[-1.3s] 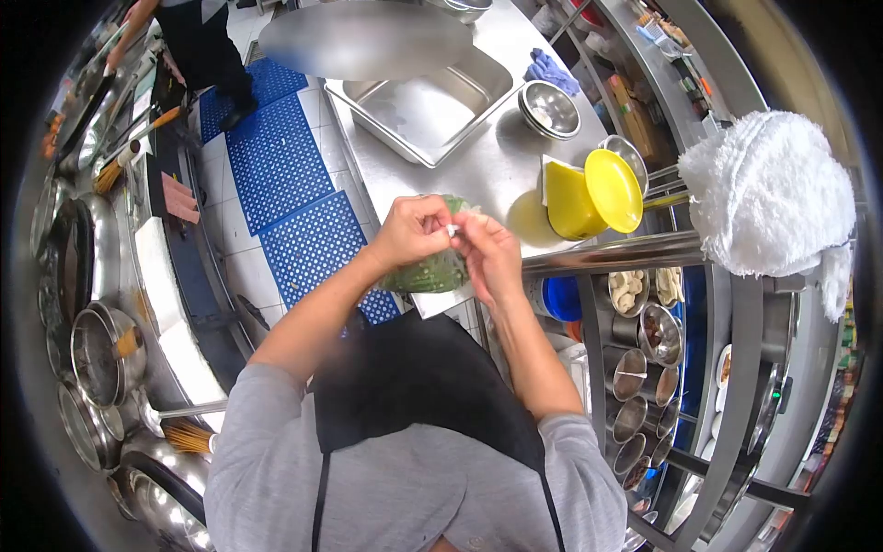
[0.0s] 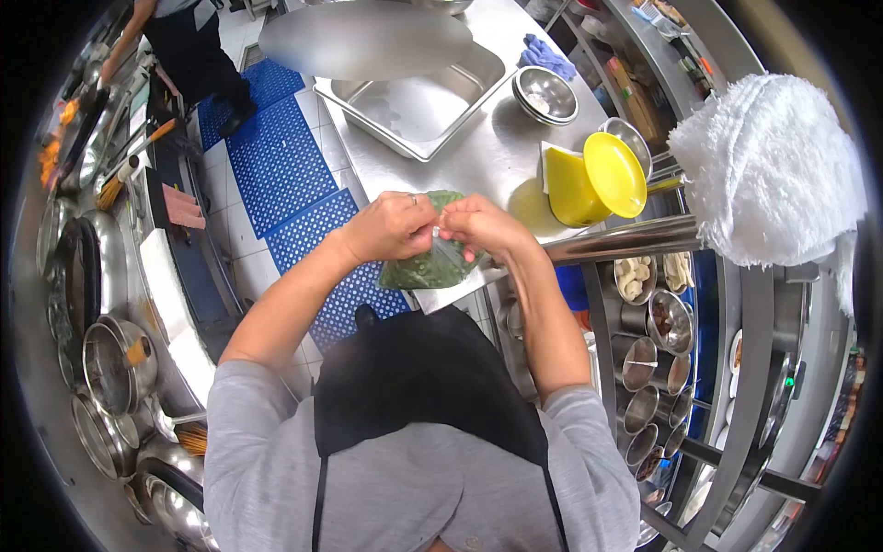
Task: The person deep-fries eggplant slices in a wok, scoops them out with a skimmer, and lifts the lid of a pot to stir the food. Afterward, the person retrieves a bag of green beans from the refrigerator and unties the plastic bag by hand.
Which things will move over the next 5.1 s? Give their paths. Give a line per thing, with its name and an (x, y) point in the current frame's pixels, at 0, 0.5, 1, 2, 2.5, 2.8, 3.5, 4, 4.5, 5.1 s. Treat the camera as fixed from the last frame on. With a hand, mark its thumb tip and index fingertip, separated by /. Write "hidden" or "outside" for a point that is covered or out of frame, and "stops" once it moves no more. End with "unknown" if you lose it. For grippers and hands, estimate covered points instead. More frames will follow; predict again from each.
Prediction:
left hand: (424, 225)/(428, 222) (429, 233)/(433, 227) (432, 224)/(425, 225) (434, 229)/(440, 224) (429, 230)/(440, 220) (427, 231)/(436, 224) (433, 217)/(438, 209) (438, 214)/(445, 198) (430, 221)/(434, 216) (437, 234)/(431, 218)
right hand: (440, 221)/(443, 234) (435, 222)/(439, 229) (446, 233)/(444, 224) (446, 236)/(452, 228) (445, 239)/(449, 226) (441, 246)/(448, 231) (453, 224)/(449, 216) (451, 230)/(451, 215) (450, 230)/(447, 218) (448, 249)/(448, 241)

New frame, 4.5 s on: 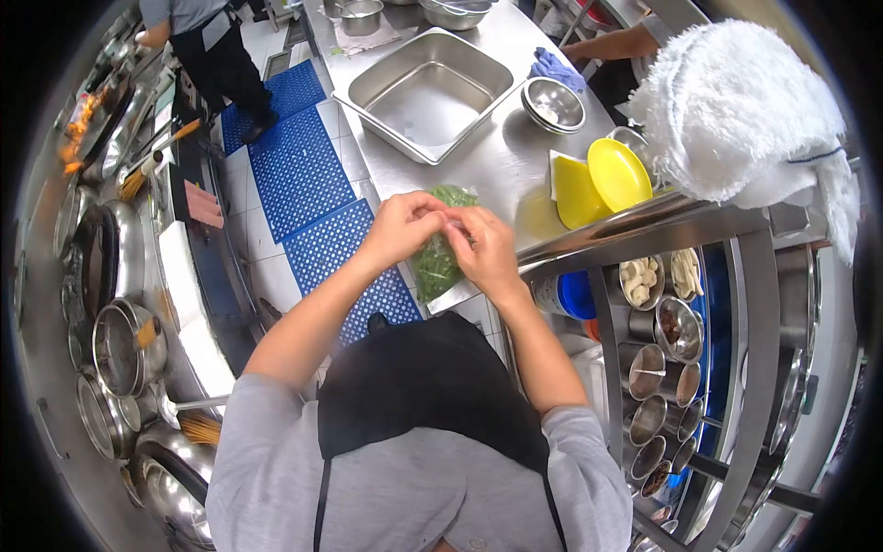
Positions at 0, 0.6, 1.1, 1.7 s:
right hand: (454, 225)/(451, 214) (453, 245)/(452, 237) (459, 237)/(456, 233) (462, 242)/(464, 240)

